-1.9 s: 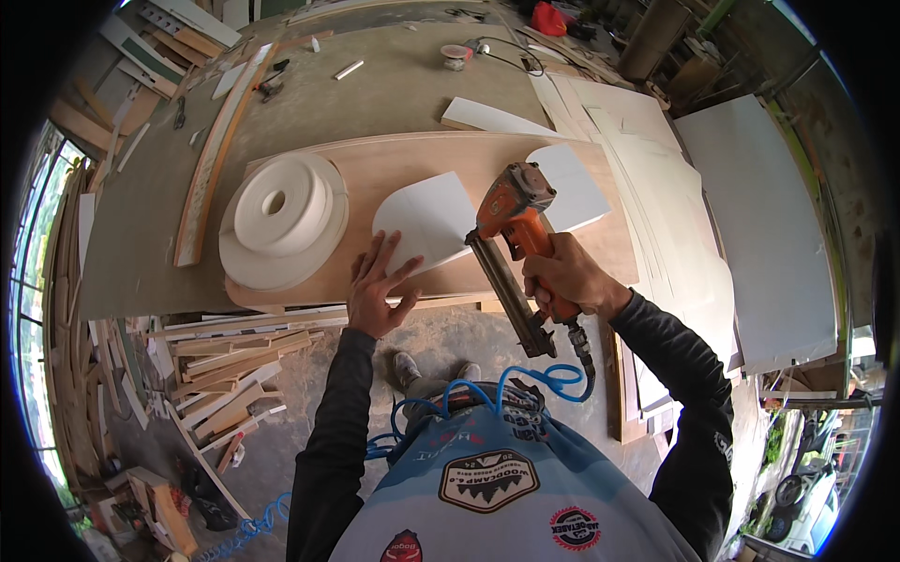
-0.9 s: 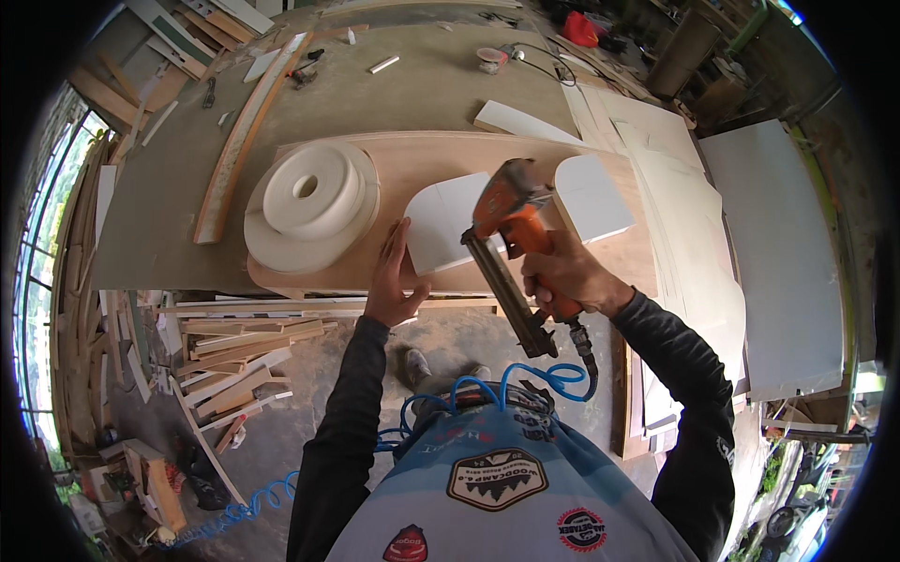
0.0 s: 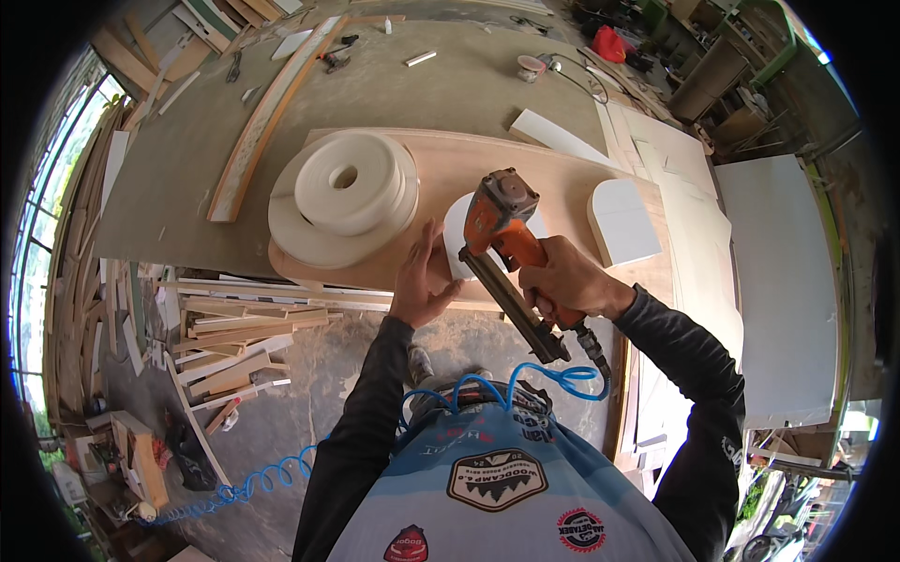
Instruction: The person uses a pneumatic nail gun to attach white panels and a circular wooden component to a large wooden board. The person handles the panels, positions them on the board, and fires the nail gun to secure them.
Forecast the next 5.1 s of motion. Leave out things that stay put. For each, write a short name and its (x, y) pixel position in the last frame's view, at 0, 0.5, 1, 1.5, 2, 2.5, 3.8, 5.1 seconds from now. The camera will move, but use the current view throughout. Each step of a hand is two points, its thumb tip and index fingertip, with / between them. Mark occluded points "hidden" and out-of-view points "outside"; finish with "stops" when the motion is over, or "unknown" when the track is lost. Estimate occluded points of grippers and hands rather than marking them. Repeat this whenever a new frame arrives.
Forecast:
orange pneumatic nail gun: (512, 247) (507, 232) (504, 225) (611, 270) (642, 289) (643, 287) (581, 265) (578, 268)
white panel with rounded corner: (464, 228) (463, 240) (463, 240) (503, 231) (492, 253) (488, 205) (499, 226) (501, 230)
left hand: (456, 280)/(428, 216) (460, 281)/(429, 218) (462, 283)/(428, 219) (495, 272)/(488, 183) (483, 243)/(458, 205) (502, 263)/(490, 189) (492, 232)/(466, 190) (494, 239)/(462, 206)
right hand: (523, 278)/(516, 263) (514, 257)/(511, 252) (514, 248)/(511, 243) (608, 293)/(605, 301) (640, 308)/(633, 306) (641, 306)/(634, 304) (586, 288)/(577, 282) (579, 290)/(573, 292)

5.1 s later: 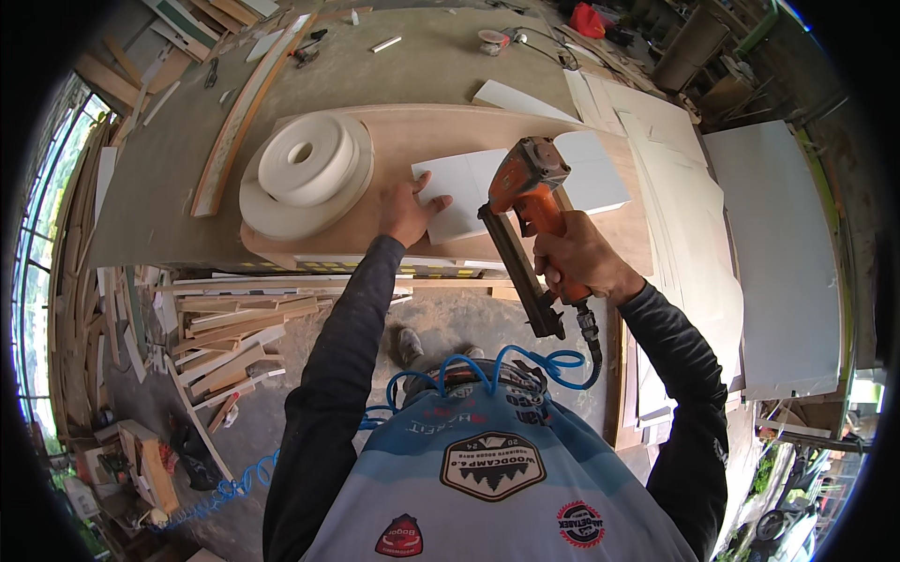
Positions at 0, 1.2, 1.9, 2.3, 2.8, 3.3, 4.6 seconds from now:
orange pneumatic nail gun: (533, 218) (518, 226) (504, 227) (553, 213) (527, 214) (523, 213) (483, 223)
white panel with rounded corner: (461, 194) (454, 188) (444, 188) (424, 187) (429, 190) (428, 190) (422, 186)
left hand: (453, 203)/(421, 175) (455, 206)/(405, 168) (450, 203)/(404, 173) (419, 207)/(382, 232) (389, 215)/(392, 197) (389, 221)/(399, 200) (390, 221)/(405, 199)
right hand: (536, 240)/(532, 244) (523, 250)/(521, 258) (512, 252)/(513, 263) (553, 237)/(546, 230) (529, 239)/(522, 232) (524, 236)/(521, 243) (490, 249)/(490, 258)

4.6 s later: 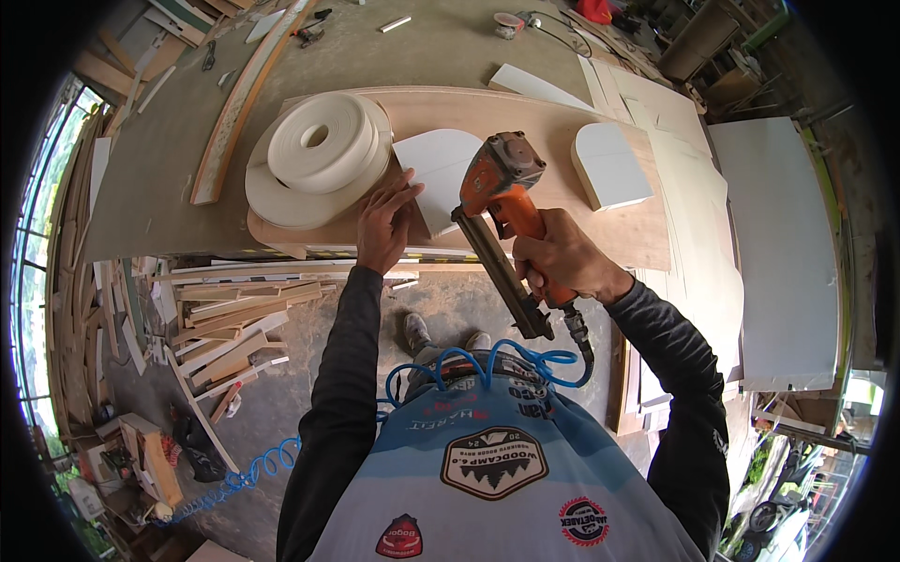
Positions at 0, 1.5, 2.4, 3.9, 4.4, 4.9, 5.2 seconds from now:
orange pneumatic nail gun: (509, 216) (601, 239) (621, 311) (611, 291) (602, 296) (594, 306) (592, 305)
left hand: (406, 209)/(422, 187) (425, 248)/(422, 223) (548, 359)/(537, 327) (579, 243)/(578, 247) (568, 242)/(558, 246) (534, 345)/(522, 315) (521, 325)/(504, 316)
right hand: (516, 243)/(515, 252) (594, 261)/(582, 237) (612, 337)/(604, 305) (601, 319)/(591, 284) (593, 317)/(584, 290) (585, 319)/(578, 297) (582, 319)/(574, 296)

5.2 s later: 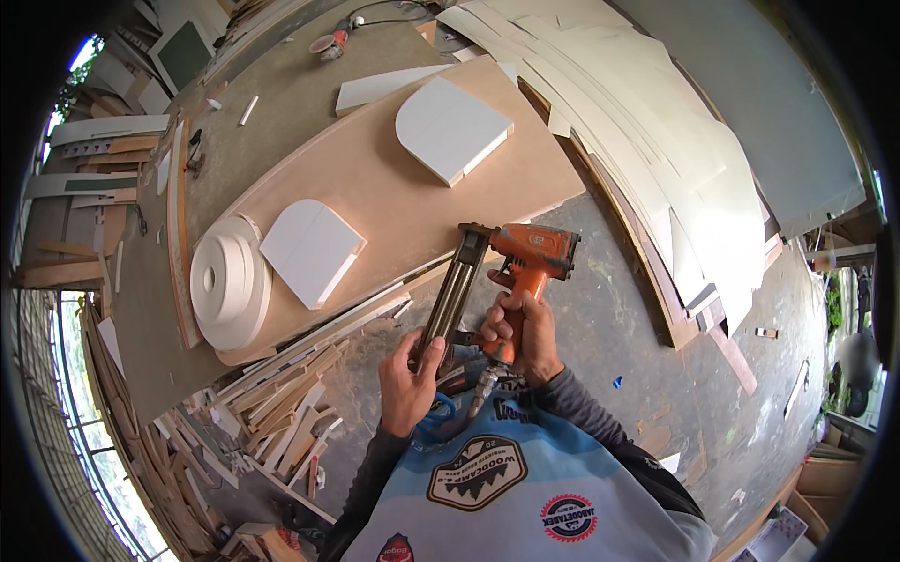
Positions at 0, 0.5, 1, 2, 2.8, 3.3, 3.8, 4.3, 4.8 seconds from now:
orange pneumatic nail gun: (515, 278) (513, 275) (517, 275) (514, 273) (513, 273) (521, 256) (573, 172) (559, 82) (556, 111)
left hand: (440, 341)/(430, 335) (442, 323)/(434, 331) (423, 364)/(427, 318) (388, 302)/(412, 316) (354, 311)/(387, 297) (321, 313)/(354, 262) (471, 183)/(439, 140) (465, 184)/(438, 143) (463, 186)/(436, 144)
right hand: (507, 300)/(493, 278) (505, 298)/(490, 273) (514, 295)/(499, 269) (509, 295)/(494, 268) (508, 296)/(490, 269) (515, 293)/(494, 255) (571, 185)/(563, 176) (565, 87)/(564, 94) (568, 126)/(562, 132)

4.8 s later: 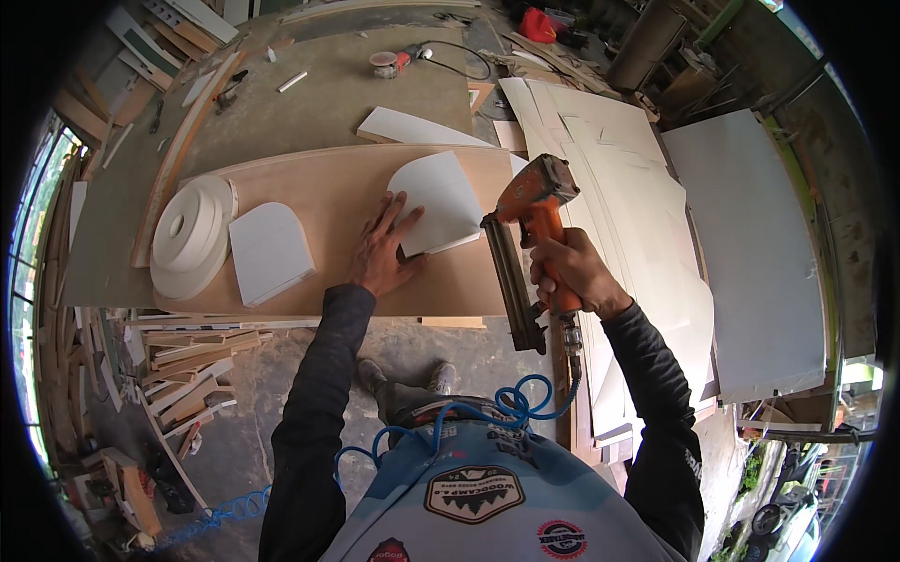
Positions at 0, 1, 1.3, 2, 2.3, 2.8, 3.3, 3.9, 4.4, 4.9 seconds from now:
orange pneumatic nail gun: (534, 232) (524, 232) (515, 235) (497, 241) (488, 243) (495, 245) (535, 270) (527, 281) (543, 258) (533, 256)
white panel with rounded corner: (437, 202) (437, 202) (435, 201) (434, 201) (432, 199) (434, 203) (440, 209) (430, 216) (439, 224) (423, 234)
left hand: (425, 257)/(421, 209) (426, 256)/(423, 209) (427, 257)/(423, 209) (428, 257)/(426, 209) (428, 258)/(427, 208) (420, 261)/(422, 212) (439, 214)/(410, 161) (383, 248)/(443, 181) (444, 283)/(407, 197) (398, 288)/(392, 223)
right hand: (538, 251)/(530, 253) (526, 251)/(522, 258) (517, 253)/(516, 266) (498, 260)/(498, 268) (489, 264)/(487, 276) (498, 263)/(496, 276) (534, 288)/(522, 280) (534, 297)/(528, 300) (542, 278)/(535, 274) (535, 275)/(527, 272)

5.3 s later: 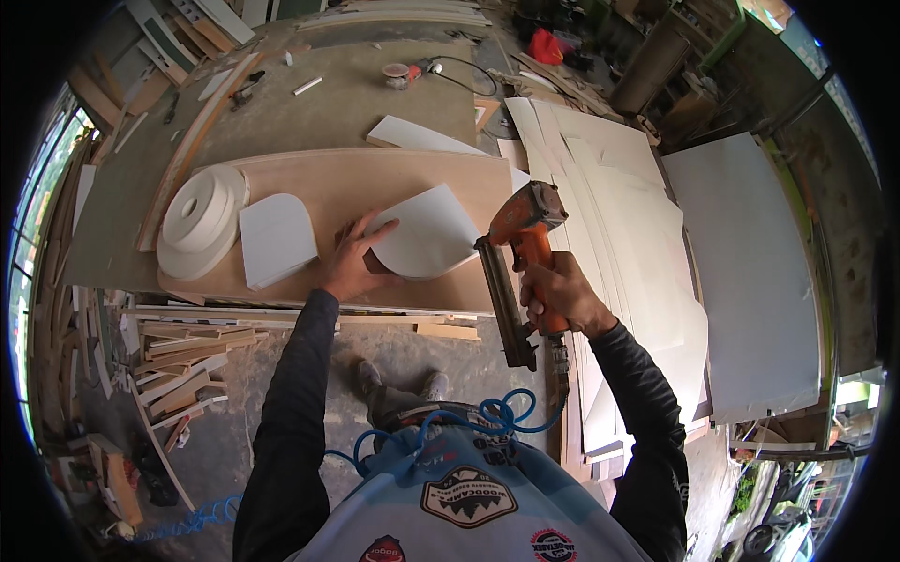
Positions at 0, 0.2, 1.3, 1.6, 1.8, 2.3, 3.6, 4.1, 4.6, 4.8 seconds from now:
orange pneumatic nail gun: (527, 256) (521, 255) (499, 264) (499, 265) (494, 266) (492, 267) (487, 274) (483, 278) (475, 281) (496, 283)
left hand: (399, 285)/(395, 224) (399, 285)/(395, 224) (414, 283)/(397, 228) (421, 283)/(395, 229) (432, 282)/(395, 234) (442, 282)/(395, 236) (435, 291)/(414, 244) (397, 281)/(424, 245) (396, 272)/(423, 239) (412, 265)/(445, 229)
right hand: (529, 275)/(520, 273) (522, 277)/(514, 275) (501, 290)/(501, 302) (501, 293)/(501, 304) (498, 293)/(499, 306) (496, 297)/(498, 309) (492, 305)/(492, 314) (486, 309)/(488, 320) (476, 312)/(476, 314) (498, 310)/(494, 310)

